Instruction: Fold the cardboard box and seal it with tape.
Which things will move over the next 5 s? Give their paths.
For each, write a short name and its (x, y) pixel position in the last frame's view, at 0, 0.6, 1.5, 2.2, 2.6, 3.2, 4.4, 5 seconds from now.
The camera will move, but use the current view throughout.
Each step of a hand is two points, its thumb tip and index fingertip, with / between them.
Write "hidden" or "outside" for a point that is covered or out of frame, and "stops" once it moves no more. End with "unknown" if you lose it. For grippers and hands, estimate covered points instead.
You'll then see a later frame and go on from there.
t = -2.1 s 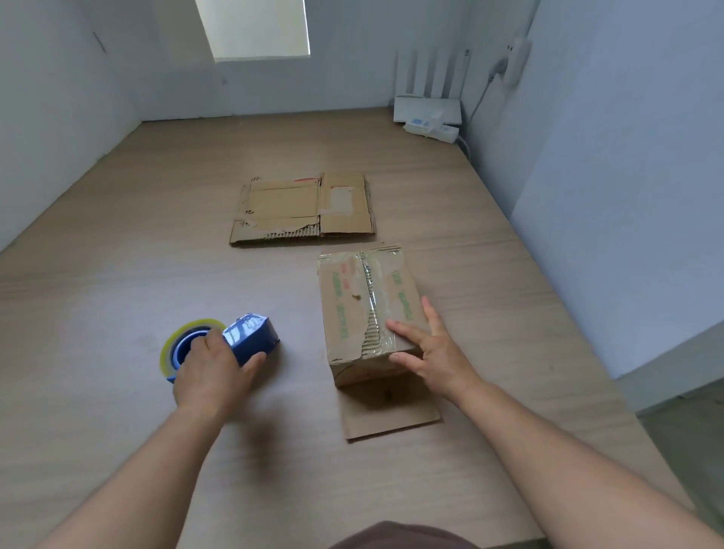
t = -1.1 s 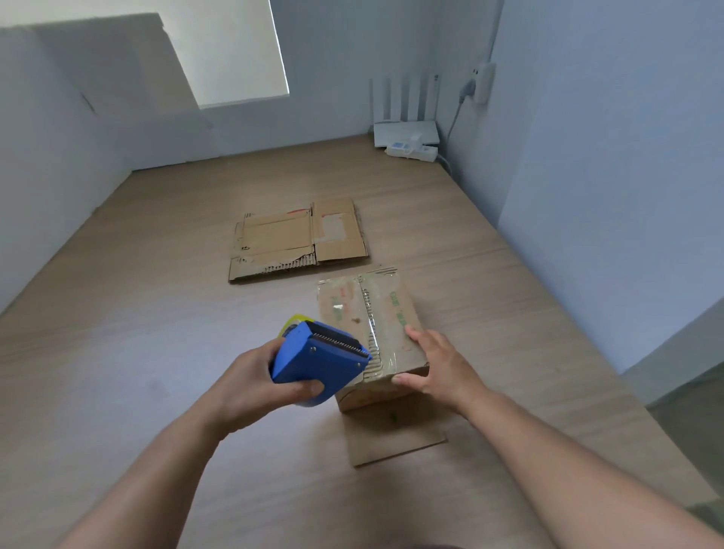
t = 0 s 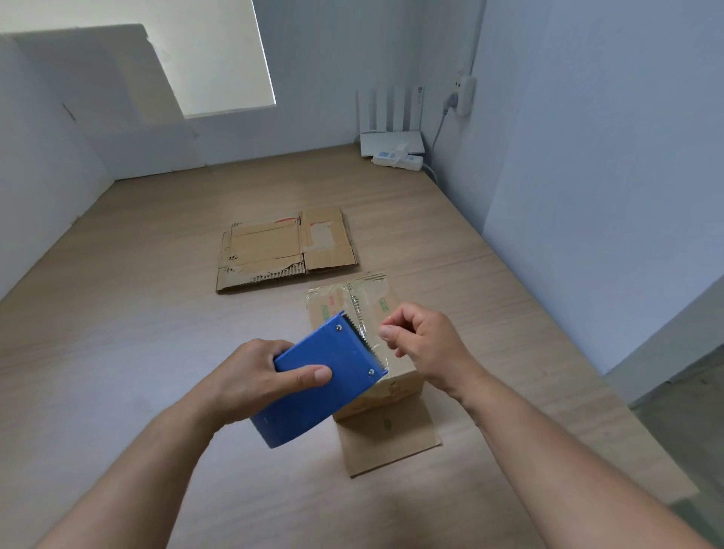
blue tape dispenser with yellowish tape roll: (320, 383) (234, 421) (297, 424) (285, 439) (233, 387) (232, 408) stops
cardboard box with green print: (368, 345) (368, 345) (369, 343) (368, 347) (368, 346) (345, 345) (350, 343) (353, 345)
left hand: (326, 371)/(314, 368) (263, 404)/(232, 418) (328, 396)/(293, 422) (321, 395)/(284, 410) (255, 384)/(231, 391) (333, 370)/(301, 353) (339, 386)/(320, 336) (312, 396)/(321, 336)
right hand: (378, 329)/(381, 335) (439, 355)/(440, 364) (417, 341)/(438, 339) (415, 345)/(437, 339) (404, 346)/(432, 340) (357, 354)/(414, 331) (393, 369)/(391, 330) (401, 369)/(392, 337)

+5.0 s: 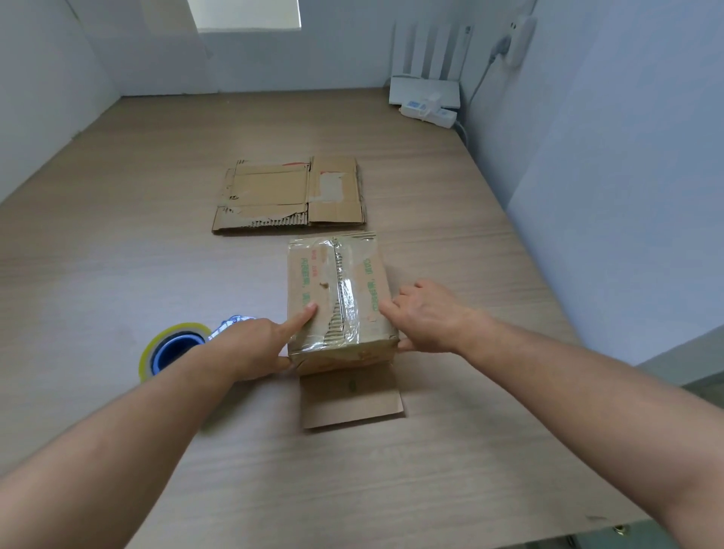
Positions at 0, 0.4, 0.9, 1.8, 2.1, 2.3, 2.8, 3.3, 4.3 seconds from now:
cardboard box with green print: (342, 310) (338, 304) (336, 311) (338, 308) (346, 334) (352, 329) (373, 243) (361, 307) (350, 301)
left hand: (293, 354)/(311, 294) (312, 357)/(310, 296) (299, 388)/(280, 328) (305, 347)/(295, 324) (306, 333)/(285, 309) (314, 299)/(317, 304) (236, 170)/(294, 204) (354, 281)/(329, 269) (264, 336)/(268, 357)
right hand: (390, 341)/(387, 307) (400, 350)/(396, 313) (376, 347)/(383, 309) (380, 346)/(384, 309) (388, 321)/(415, 302) (381, 306)/(388, 319) (475, 179)/(427, 237) (361, 315)/(389, 283) (440, 256)/(438, 278)

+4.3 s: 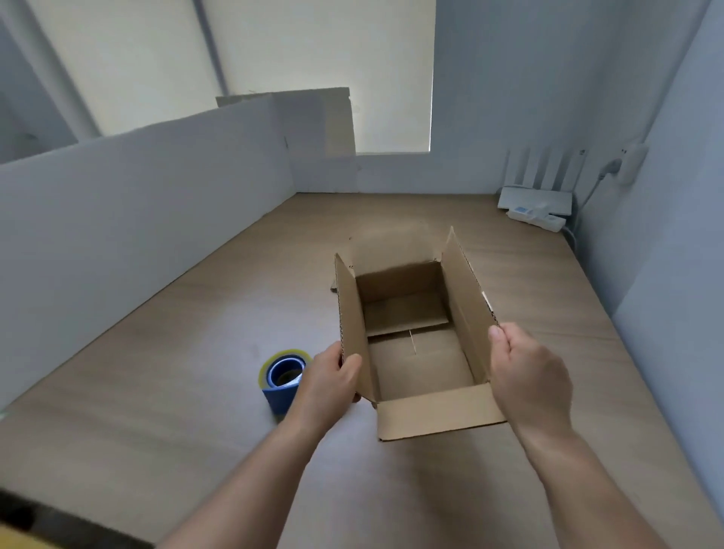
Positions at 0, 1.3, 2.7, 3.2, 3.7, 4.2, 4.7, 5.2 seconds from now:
cardboard box with green print: (413, 337) outside outside outside hidden hidden hidden hidden
left hand: (350, 359)/(349, 375) outside outside (40, 507)/(44, 489) (268, 368)/(266, 357) (351, 311)/(335, 283) (364, 297)/(340, 267) (361, 285)/(341, 268)
right hand: (498, 327)/(496, 346) outside outside (144, 469)/(155, 476) (352, 372)/(355, 372) (438, 326)/(439, 323) (432, 302)/(457, 284) (419, 306)/(448, 281)

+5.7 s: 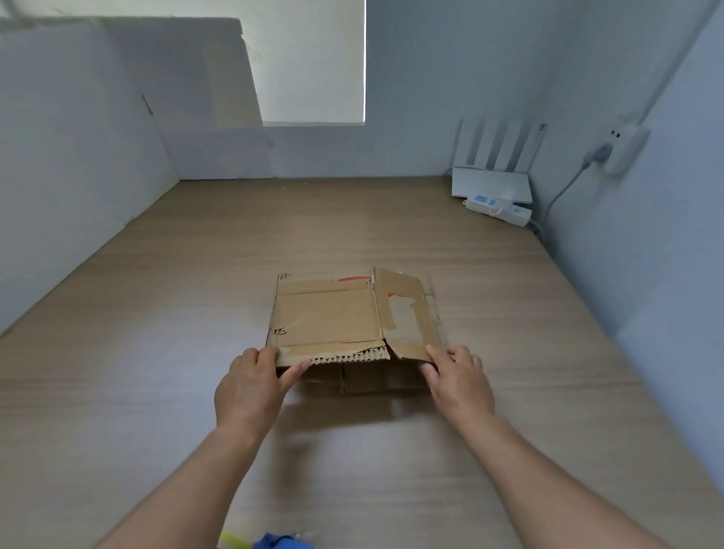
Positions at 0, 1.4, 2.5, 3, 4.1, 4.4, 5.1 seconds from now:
cardboard box with red mark and torn flap: (355, 321) outside (459, 508) (443, 500) (463, 472) (469, 543) (478, 543)
left hand: (306, 359)/(273, 352) (401, 461)/(373, 410) (384, 523)/(365, 487) (378, 501)/(345, 416) (406, 461)/(400, 418) (405, 541)/(400, 487) outside/(411, 508)
right hand: (421, 361)/(428, 343) (670, 546)/outside (550, 528)/(565, 416) (533, 475)/(514, 439) (555, 443)/(533, 412) (571, 501)/(546, 459) (584, 509)/(553, 467)

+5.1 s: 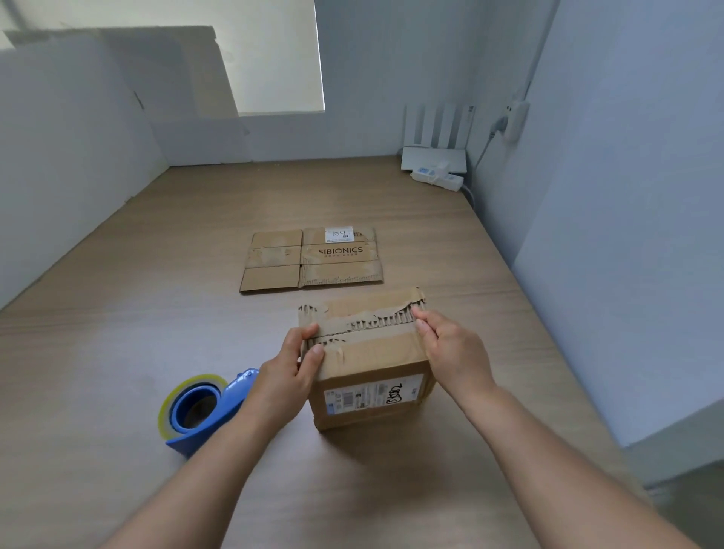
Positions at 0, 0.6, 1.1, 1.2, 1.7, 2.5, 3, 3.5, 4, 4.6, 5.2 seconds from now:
blue tape dispenser with yellowish tape roll: (206, 412) (206, 412) (206, 412) (206, 412) (206, 412) (206, 412) (206, 412) (206, 412) (206, 412) (194, 405) (201, 375)
cardboard box with red mark and torn flap: (368, 355) (367, 354) (372, 343) (374, 342) (366, 319) (361, 353) (363, 357) (357, 386) (358, 384) (356, 386) (344, 386)
left hand: (319, 343)/(319, 325) (310, 330)/(294, 311) (316, 342)/(317, 309) (312, 341)/(308, 314) (303, 322)/(301, 316) (322, 361)/(316, 338) (323, 363)/(301, 311) (314, 383)/(310, 354) (312, 380)/(310, 354) (254, 379)/(233, 374) (233, 377)/(215, 382)
right hand: (419, 318)/(411, 306) (421, 318)/(413, 307) (414, 303)/(418, 290) (415, 305)/(419, 291) (416, 305)/(424, 298) (392, 360)/(398, 323) (392, 340)/(400, 326) (392, 378)/(400, 344) (396, 374)/(400, 337) (385, 379)/(399, 345) (373, 375)/(385, 341)

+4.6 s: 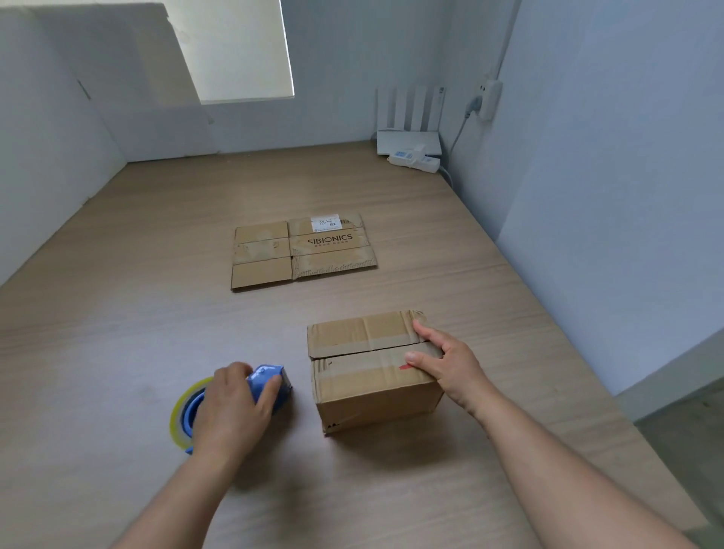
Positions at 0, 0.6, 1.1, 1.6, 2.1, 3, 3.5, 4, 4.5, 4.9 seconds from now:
blue tape dispenser with yellowish tape roll: (226, 405) (232, 373) (359, 361) (366, 358) (361, 354) (319, 341) (328, 347) (337, 339) (347, 339) (347, 340)
cardboard box with red mark and torn flap: (373, 369) (361, 370) (379, 386) (372, 380) stops
left hand: (271, 374)/(247, 372) (250, 375)/(231, 382) (362, 366)/(335, 355) (366, 358)/(341, 349) (377, 349)/(343, 347) (353, 328)/(306, 332) (362, 329)/(314, 338) (366, 333)/(320, 330) (375, 327)/(332, 329) (376, 328)/(332, 330)
right hand: (404, 358)/(410, 324) (391, 356)/(396, 322) (389, 354)/(396, 318) (420, 322)/(418, 304) (400, 325)/(402, 338) (426, 312)/(421, 323) (435, 314)/(422, 324) (438, 327)/(435, 341) (429, 336)/(433, 348) (453, 344)/(445, 361)

